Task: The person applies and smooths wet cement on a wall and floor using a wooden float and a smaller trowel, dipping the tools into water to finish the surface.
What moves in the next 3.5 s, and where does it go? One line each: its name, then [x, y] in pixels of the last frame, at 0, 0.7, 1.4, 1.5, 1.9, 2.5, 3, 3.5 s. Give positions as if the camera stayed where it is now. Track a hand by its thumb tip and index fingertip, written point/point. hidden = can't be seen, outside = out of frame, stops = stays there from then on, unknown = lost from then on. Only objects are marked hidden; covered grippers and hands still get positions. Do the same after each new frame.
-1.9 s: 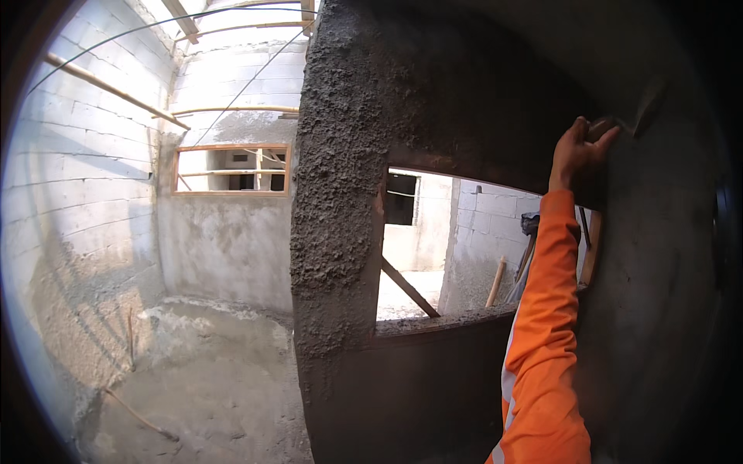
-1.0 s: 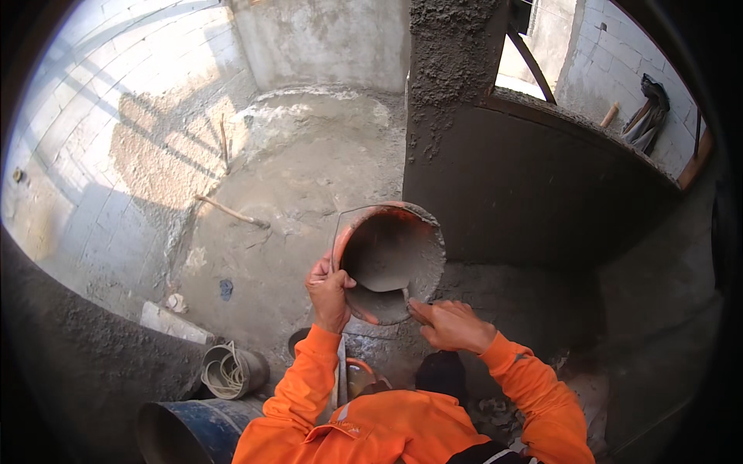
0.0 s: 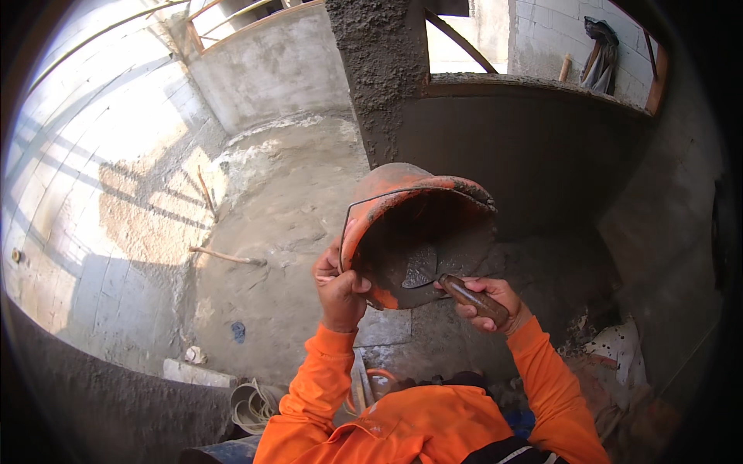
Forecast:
pointed metal trowel with wooden handle: [441, 282] [542, 114] hidden hidden [497, 286] [476, 326] [452, 324] [427, 309]
orange mortar bucket with wire handle: [418, 238] [358, 282] [344, 305] [342, 308] [334, 321] [328, 347] [353, 333] [387, 341]
left hand: [357, 279]/[352, 267] [319, 287]/[317, 273] unknown
right hand: [473, 283]/[441, 285] [578, 146]/[544, 120] unknown

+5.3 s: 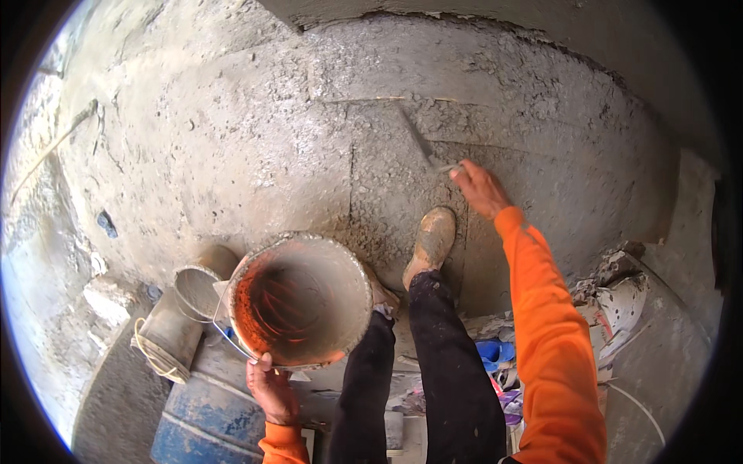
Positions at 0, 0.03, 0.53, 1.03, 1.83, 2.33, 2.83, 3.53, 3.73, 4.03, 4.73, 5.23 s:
pointed metal trowel with wooden handle: [432, 157] [443, 157] [456, 225] [429, 200] [494, 242] [484, 277] [467, 313] [532, 265] [536, 281] [519, 209] [619, 245] [641, 240]
orange mortar bucket with wire handle: [300, 302] [299, 300] [288, 291] [283, 295] [315, 304] [337, 286] [381, 285] [426, 253] [420, 252] [415, 241] [473, 208] [520, 222]
left hand: [266, 359]/[261, 347] [264, 356]/[260, 345] [259, 350]/[255, 340] [250, 356]/[246, 345] [280, 367]/[278, 353] [293, 357]/[294, 340] [337, 348]/[332, 336] [373, 338]/[368, 327] [377, 318]/[378, 315] [384, 303]/[383, 301] [444, 256]/[434, 247] [530, 268]/[507, 268]
right hand: [455, 178]/[462, 173] [466, 173]/[474, 167] [470, 229]/[471, 227] [440, 212]/[444, 212] [504, 255]/[507, 255] [500, 287]/[505, 282] [483, 321]/[488, 316] [530, 287]/[534, 283] [524, 281]/[526, 282] [518, 215]/[516, 217] [609, 259]/[611, 258] [634, 247]/[630, 249]

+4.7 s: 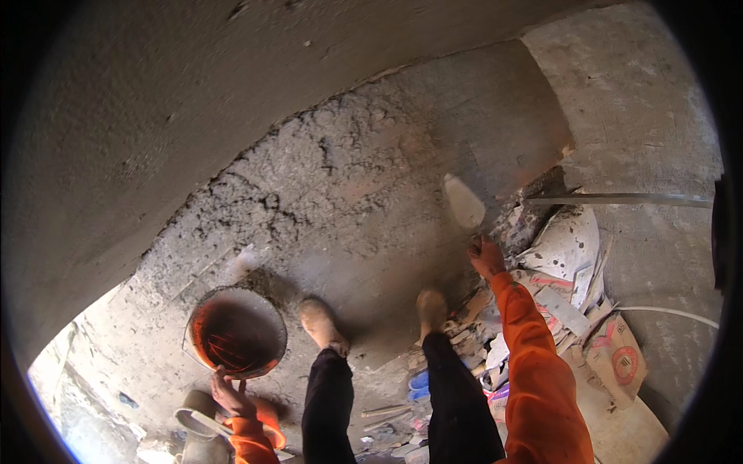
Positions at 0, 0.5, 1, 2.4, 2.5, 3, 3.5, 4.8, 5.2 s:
pointed metal trowel with wooden handle: [474, 223] [528, 175] [532, 199] [503, 75] [521, 98] [515, 80] [507, 74] [517, 138] [498, 68]
orange mortar bucket with wire handle: [238, 333] [274, 322] [402, 263] [428, 227] [427, 227] [425, 236] [426, 230] [431, 229] [431, 235]
left hand: [217, 374]/[221, 367] [261, 363]/[260, 364] [390, 302]/[380, 304] [435, 258]/[423, 264] [437, 259]/[424, 267] [433, 269]/[425, 275] [439, 265]/[432, 270] [443, 264]/[434, 270] [441, 270]/[428, 277]
right hand: [468, 247]/[475, 241] [522, 192]/[522, 195] [518, 209]/[516, 211] [509, 83]/[504, 88] [523, 102]/[517, 105] [509, 80]/[502, 81] [509, 79]/[505, 82] [522, 141]/[518, 144] [505, 73]/[502, 78]

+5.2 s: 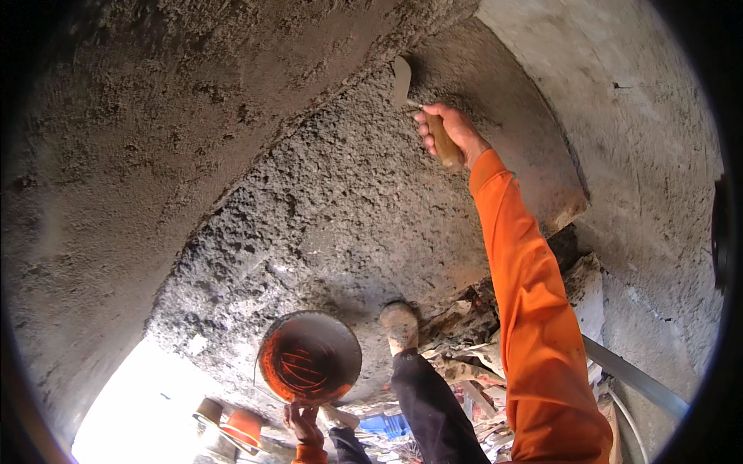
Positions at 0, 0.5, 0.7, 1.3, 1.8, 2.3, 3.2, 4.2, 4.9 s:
pointed metal trowel with wooden handle: [412, 103] [468, 94] [494, 164] [424, 136] [454, 172] [428, 145] [388, 141] [558, 121] [521, 181]
orange mortar bucket with wire handle: [310, 357] [309, 357] [309, 361] [313, 370] [312, 380] [317, 389] [315, 387] [323, 370] [309, 368]
left hand: [293, 402]/[291, 398] [293, 402]/[290, 398] [295, 405]/[294, 402] [299, 413]/[302, 411] [302, 423]/[299, 415] [302, 428]/[303, 422] [307, 430]/[308, 425] [303, 410]/[306, 407] [293, 411]/[294, 406]
right hand: [426, 109]/[424, 120] [463, 125]/[472, 126] [500, 174]/[511, 171] [420, 167]/[428, 157] [444, 196]/[450, 198] [425, 176]/[435, 172] [393, 167]/[396, 153] [556, 146]/[563, 144] [499, 212]/[508, 206]

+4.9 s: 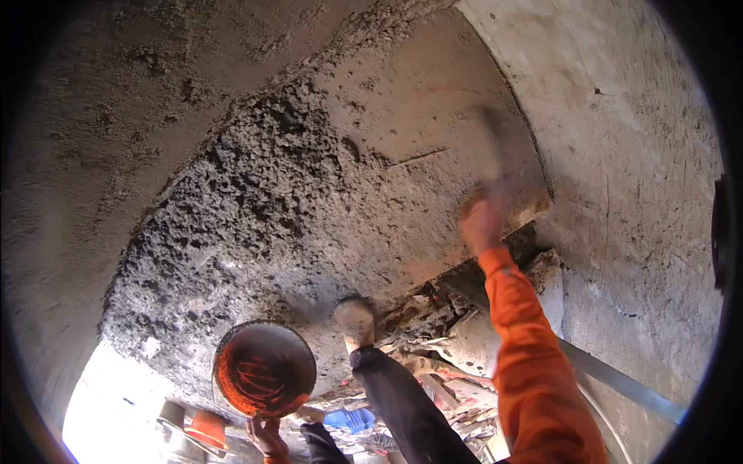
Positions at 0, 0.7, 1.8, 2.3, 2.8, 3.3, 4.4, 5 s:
pointed metal trowel with wooden handle: [485, 176] [406, 85] [385, 267] [478, 232] [390, 261] [465, 248] [364, 280] [356, 298]
orange mortar bucket with wire handle: [265, 369] [268, 367] [268, 383] [276, 384] [265, 388] [268, 392] [250, 398] [237, 404]
left hand: [253, 416]/[254, 410] [260, 413]/[260, 406] [262, 429]/[261, 423] [267, 430]/[266, 423] [256, 434]/[257, 428] [259, 434]/[260, 431] [248, 437]/[251, 434] [237, 434]/[239, 431]
right hand: [461, 207]/[470, 201] [405, 122]/[409, 122] [380, 271]/[374, 276] [464, 238]/[460, 241] [392, 279]/[393, 282] [438, 252]/[442, 252] [371, 300]/[378, 290] [354, 319]/[361, 314]

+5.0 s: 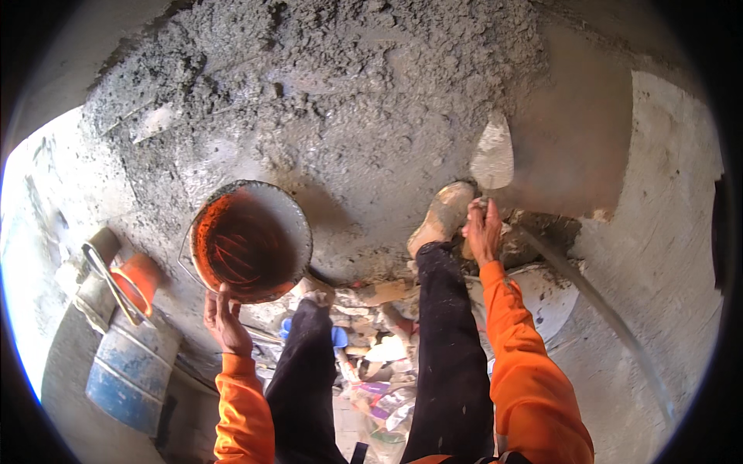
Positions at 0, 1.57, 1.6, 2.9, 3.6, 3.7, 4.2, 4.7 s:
pointed metal trowel with wooden handle: [489, 183] [538, 136] [530, 128] [542, 85] [498, 116] [568, 130] [540, 174] [446, 170]
orange mortar bucket with wire handle: [251, 241] [226, 201] [228, 199] [224, 196] [220, 198] [225, 193] stops
left hand: [222, 288]/[225, 285] [188, 219]/[189, 205] [189, 214]/[189, 201] [172, 205]/[177, 197] [172, 206]/[177, 199] [175, 202]/[180, 195] stops
right hand: [474, 202]/[475, 203] [505, 143]/[510, 147] [500, 137]/[504, 140] [530, 110]/[533, 109] [488, 142]/[493, 137] [544, 139]/[551, 137] [507, 177]/[510, 178] [428, 195]/[441, 186]

